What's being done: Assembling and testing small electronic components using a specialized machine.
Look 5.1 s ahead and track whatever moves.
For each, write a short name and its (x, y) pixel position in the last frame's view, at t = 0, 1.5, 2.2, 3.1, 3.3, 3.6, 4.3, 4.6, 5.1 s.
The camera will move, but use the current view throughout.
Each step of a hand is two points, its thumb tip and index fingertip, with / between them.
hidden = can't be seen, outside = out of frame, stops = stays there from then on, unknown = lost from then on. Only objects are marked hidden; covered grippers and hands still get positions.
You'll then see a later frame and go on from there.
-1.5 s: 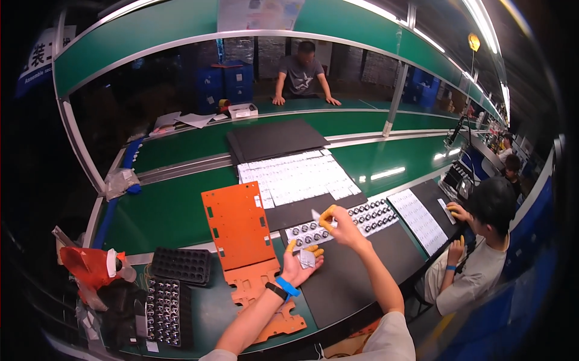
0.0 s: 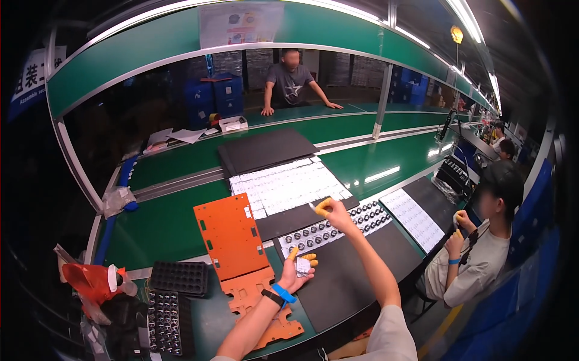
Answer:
stack of small white circuit boards: (303, 266) (302, 263) (306, 263) (274, 283) (290, 290) (275, 291) (273, 296) (230, 327) (224, 335)
small white circuit board: (312, 206) (329, 206) hidden hidden hidden hidden hidden hidden hidden
small white circuit board: hidden hidden hidden hidden hidden hidden hidden (237, 307) (235, 324)
left hand: (294, 247)/(314, 255) (299, 249)/(312, 253) (302, 247)/(314, 251) (280, 279)/(287, 274) (288, 278)/(299, 274) (271, 278)/(285, 275) (269, 279)/(283, 275) (224, 314)/(244, 297) (243, 339)/(239, 308)
right hand: (318, 212)/(319, 210) (334, 208)/(332, 206) (318, 251)/(319, 248) (268, 283)/(266, 276) (180, 341)/(172, 332) (155, 349)/(162, 340) (159, 351)/(163, 344) (241, 333)/(235, 320) (249, 334)/(244, 320)

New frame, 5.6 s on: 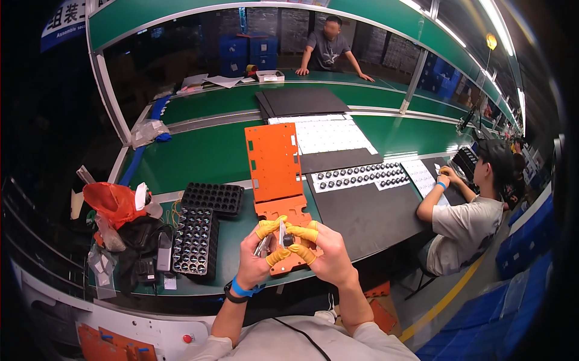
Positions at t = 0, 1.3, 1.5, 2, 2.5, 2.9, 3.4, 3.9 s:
stack of small white circuit boards: (262, 246) (271, 250) (272, 250) (273, 249) (283, 238) (285, 239) (283, 238) (278, 236)
small white circuit board: (281, 234) (291, 240) (291, 240) (293, 238) (319, 203) (306, 207) (307, 208) (301, 210)
left hand: (290, 253)/(280, 222) (299, 258)/(288, 231) (300, 258)/(289, 230) (301, 252)/(291, 230) (299, 236)/(293, 223) (298, 236)/(295, 227) (294, 231)/(294, 225) (289, 229)/(292, 225)
right hand: (291, 247)/(291, 230) (303, 249)/(301, 235) (302, 251)/(301, 236) (301, 248)/(301, 231) (310, 201)/(315, 206) (305, 203)/(317, 209) (307, 203)/(319, 208) (303, 207)/(310, 215)

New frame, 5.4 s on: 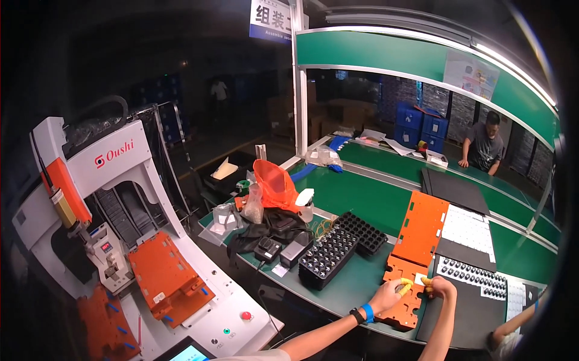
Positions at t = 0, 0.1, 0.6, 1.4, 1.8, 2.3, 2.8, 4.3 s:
stack of small white circuit boards: (399, 288) (400, 288) (397, 284) (395, 279) (392, 279) (388, 278) (384, 274) (373, 294)
left hand: (405, 287)/(408, 281) (405, 288)/(407, 282) (402, 284)/(406, 277) (400, 282)/(395, 263) (395, 288)/(396, 277) (398, 277)/(395, 269) (387, 271)/(388, 266) (382, 294)/(387, 278)
right hand: (424, 279)/(426, 288) (424, 280)/(427, 288) (424, 280)/(429, 289) (423, 263)/(427, 264) (338, 255)/(343, 250) (308, 256)/(320, 256) (312, 259)/(323, 257) (389, 294)/(392, 287)

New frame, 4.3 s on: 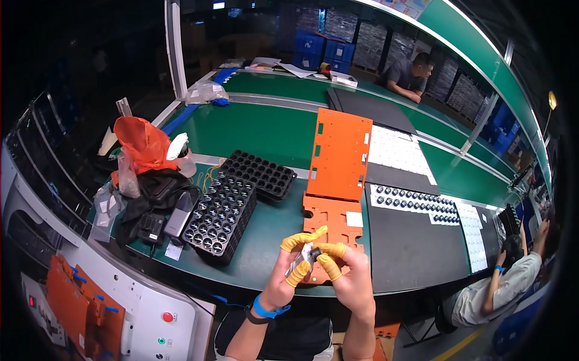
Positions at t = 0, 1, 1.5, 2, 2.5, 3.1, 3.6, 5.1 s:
stack of small white circuit boards: (295, 265) (301, 266) (308, 254) (294, 248) (284, 253) (275, 264) (268, 273) (312, 282)
small white circuit board: (307, 253) (317, 252) (364, 234) (356, 241) stops
left hand: (308, 263)/(309, 237) (322, 262)/(315, 240) (325, 249)/(315, 225) (309, 240)/(307, 227) (291, 254)/(287, 233) (270, 256)/(278, 252) (261, 254)/(275, 255) (325, 281)/(326, 260)
right hand: (319, 258)/(319, 247) (318, 276)/(322, 252) (362, 236)/(367, 237) (359, 239)/(363, 250) (356, 235)/(374, 231) (197, 218)/(217, 216) (242, 237)/(249, 225) (346, 266)/(350, 262)

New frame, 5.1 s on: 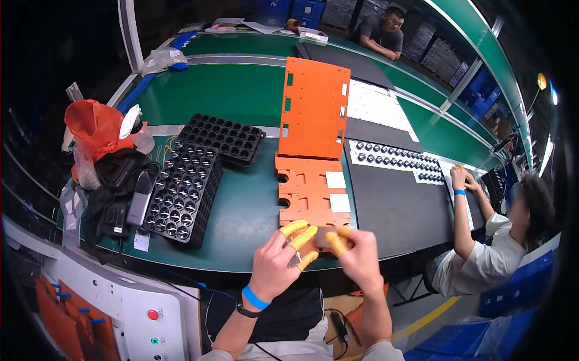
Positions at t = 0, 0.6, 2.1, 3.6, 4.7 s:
stack of small white circuit boards: (296, 258) (280, 257) (241, 257) (274, 261) (290, 266)
small white circuit board: (324, 237) (348, 229) stops
small white circuit board: hidden hidden hidden (280, 247) (302, 256)
round black lens component: hidden hidden (188, 188) (298, 248) (307, 260)
left hand: (311, 255)/(309, 231) (304, 244)/(300, 229) (247, 261)/(242, 231) (257, 236)/(289, 234) (306, 271)/(305, 240)
right hand: (332, 235)/(335, 230) (353, 225)/(353, 240) (172, 192)/(185, 182) (297, 259)/(298, 240) (307, 268)/(316, 248)

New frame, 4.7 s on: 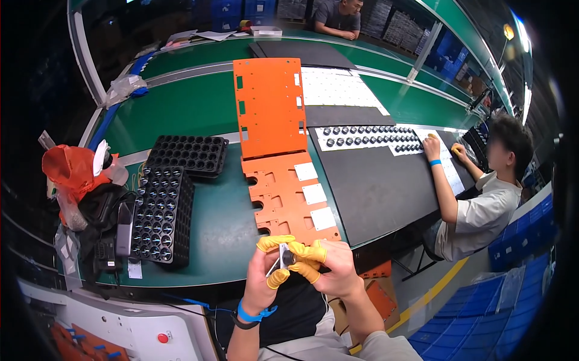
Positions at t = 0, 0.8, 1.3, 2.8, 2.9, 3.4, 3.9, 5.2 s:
stack of small white circuit boards: (272, 267) (283, 274) (259, 260) hidden hidden hidden hidden hidden
small white circuit board: (282, 255) (293, 256) (294, 256) (259, 179) (261, 179) (268, 177) (262, 178) (261, 179)
left hand: (287, 270)/(284, 238) (264, 250)/(294, 237) (293, 257)/(278, 232) (251, 181)/(244, 187) (250, 182)/(246, 187) (256, 181)/(255, 184) (252, 181)/(246, 187) (249, 171)/(238, 165)
right hand: (291, 265)/(293, 245) (287, 268)/(290, 238) (293, 260)/(285, 235) (265, 256)/(258, 228) (244, 264)/(233, 236) (201, 291)/(181, 279) (239, 286)/(228, 281) (143, 205)/(153, 194)

